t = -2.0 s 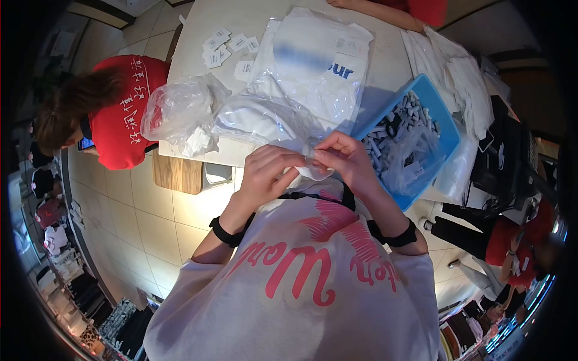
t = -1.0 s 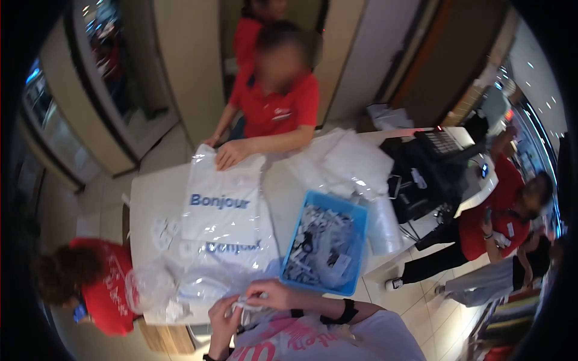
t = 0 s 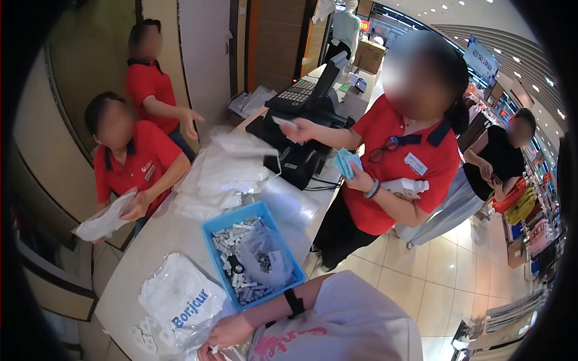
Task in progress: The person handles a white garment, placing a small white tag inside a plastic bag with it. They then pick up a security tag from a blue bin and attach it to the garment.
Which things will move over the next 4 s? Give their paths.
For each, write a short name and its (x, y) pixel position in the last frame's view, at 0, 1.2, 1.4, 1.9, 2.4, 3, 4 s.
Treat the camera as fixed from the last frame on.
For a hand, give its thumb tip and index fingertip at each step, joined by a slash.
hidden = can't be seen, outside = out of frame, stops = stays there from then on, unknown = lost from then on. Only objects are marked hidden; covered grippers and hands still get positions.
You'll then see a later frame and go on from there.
white Bonjour shirt in clear bag: (206, 345) (198, 357) (206, 352) (184, 326) (189, 317) (187, 313) (142, 280)
left hand: (216, 352)/(210, 345) (212, 353)/(209, 351) (210, 352)/(205, 350) (198, 345)/(184, 338) (174, 318)/(171, 312) (171, 322)/(169, 300) (151, 314)/(141, 302)
right hand: (225, 350)/(218, 343) (219, 350)/(209, 345) (216, 344)/(203, 346) (198, 305)/(188, 306) (206, 312)/(194, 308) (211, 315)/(202, 308) (194, 268)/(179, 268)

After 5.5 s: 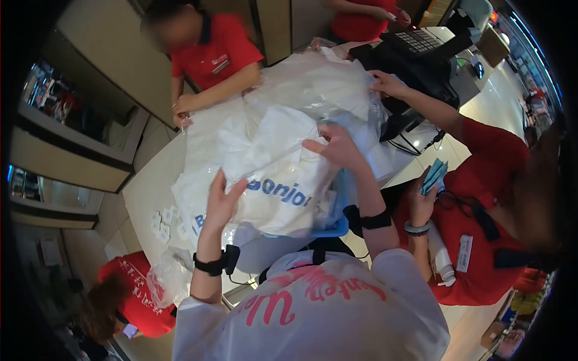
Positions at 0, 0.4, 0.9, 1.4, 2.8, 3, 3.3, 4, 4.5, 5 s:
white Bonjour shirt in clear bag: (274, 176) (276, 148) (288, 164) (268, 166) (310, 37) (330, 74) (324, 78) (326, 73) stops
white Bonjour shirt in clear bag: (191, 209) (191, 209) (191, 209) (191, 209) (191, 209) (191, 209) (191, 209) (191, 209) (215, 204) (199, 234)
left hand: (244, 182)/(238, 168) (237, 190)/(239, 172) (258, 224)/(270, 227) (236, 185)/(235, 177) (285, 11)/(286, 2) (305, 47)/(303, 43) (297, 61)/(291, 59) (211, 224)/(210, 216) (214, 229)/(202, 231) (242, 262)/(238, 255)

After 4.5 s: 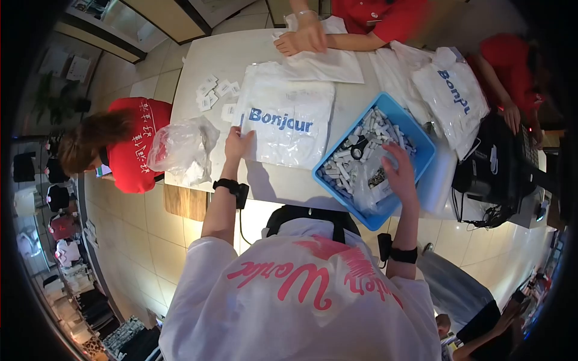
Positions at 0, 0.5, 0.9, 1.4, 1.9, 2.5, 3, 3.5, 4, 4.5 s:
white Bonjour shirt in clear bag: (284, 116) (281, 152) (308, 179) (271, 157) (265, 169) (264, 175) (253, 157) (250, 159) stops
left hand: (253, 134)/(239, 128) (270, 191)/(271, 181) (294, 234)/(290, 230) (252, 151)/(251, 152) (246, 157)/(253, 160) (242, 157)/(238, 159) (225, 158)/(220, 145) (217, 169)/(220, 167) (212, 182)/(208, 177) (205, 170)/(198, 169)
right hand: (383, 160)/(384, 147) (313, 146)/(309, 140) (301, 137)/(305, 142) (252, 151)/(252, 153) (247, 174)/(255, 185) (274, 163)/(281, 165) (265, 156)/(274, 162) (241, 173)/(252, 168) (235, 180)/(223, 170) (222, 189)/(212, 182)

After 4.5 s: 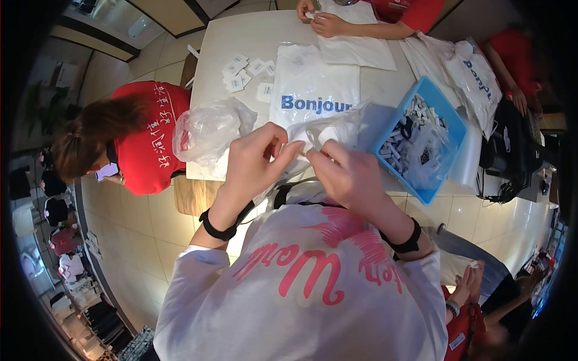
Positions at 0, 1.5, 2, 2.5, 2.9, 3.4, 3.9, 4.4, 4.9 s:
white Bonjour shirt in clear bag: (325, 140) (293, 157) (285, 165) (289, 152) (286, 154) (288, 157) (283, 161) (281, 161) (287, 156)
left hand: (296, 147)/(284, 145) (261, 127)/(262, 135) (270, 145)/(269, 149) (287, 176)/(278, 153) (281, 141)/(284, 140) (264, 132)/(273, 132) (279, 166)/(268, 153) (254, 149)/(258, 155) (262, 124)/(268, 133)
right hand: (323, 170)/(311, 160) (293, 137)/(298, 132) (281, 132)/(280, 129) (299, 123)/(293, 120) (292, 164)/(304, 141) (304, 141)/(306, 136) (311, 151)/(311, 144) (317, 165)/(302, 155) (313, 175)/(298, 160)

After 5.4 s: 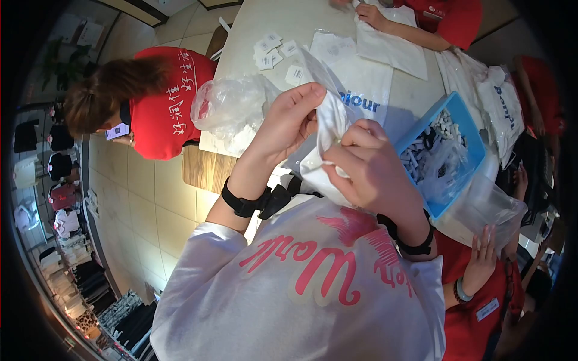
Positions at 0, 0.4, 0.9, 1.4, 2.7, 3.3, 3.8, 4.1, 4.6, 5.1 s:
white Bonjour shirt in clear bag: (325, 135) (335, 121) (340, 121) (358, 134) (366, 140) (363, 137) (364, 141) (369, 137) (379, 138) (371, 131)
small metal tag pin: hidden hidden hidden hidden hidden (449, 165) (371, 141) (372, 143) (374, 147) (376, 151)
left hand: (318, 85)/(331, 97) (326, 114)/(324, 123) (305, 79)/(315, 80) (337, 146)/(334, 143) (350, 141)/(344, 148) (348, 139)/(351, 145) (359, 139)/(359, 146) (360, 152)/(358, 141) (361, 159)/(358, 150) (354, 139)/(354, 140)
right hand: (331, 171)/(333, 156) (334, 126)/(337, 119) (324, 92)/(327, 73) (367, 151)/(372, 145) (442, 167)/(443, 165) (449, 169)/(448, 170) (372, 153)/(377, 149) (367, 154)/(373, 148) (370, 161)/(373, 159) (374, 163)/(380, 154)

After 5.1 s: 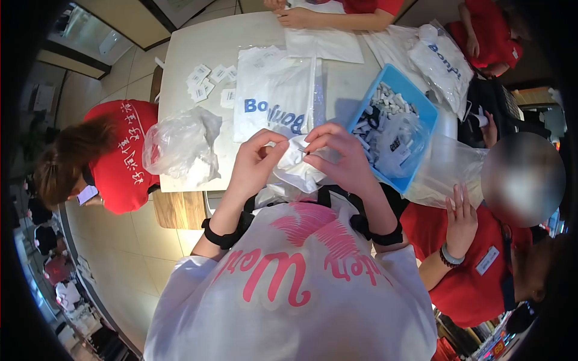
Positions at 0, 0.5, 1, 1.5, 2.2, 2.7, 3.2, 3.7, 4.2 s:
white Bonjour shirt in clear bag: (296, 134) (293, 132) (316, 119) (324, 119) (317, 118) (311, 122) (315, 116) stops
white security tag: hidden hidden hidden hidden hidden hidden hidden (388, 97) (403, 94)
left hand: (283, 146)/(284, 147) (284, 146)/(285, 145) (291, 143)/(291, 142) (293, 146)/(292, 147) (292, 147)/(290, 142) (282, 161)/(285, 155) (287, 165)/(292, 159) (288, 166)/(296, 158) (290, 164)/(298, 158)
right hand: (306, 162)/(309, 152) (300, 163)/(305, 157) (306, 155)/(314, 144) (304, 155)/(312, 145) (312, 158)/(313, 149) (391, 96)/(390, 92) (381, 93)/(387, 88) (383, 104)/(388, 99) (399, 103)/(400, 93)

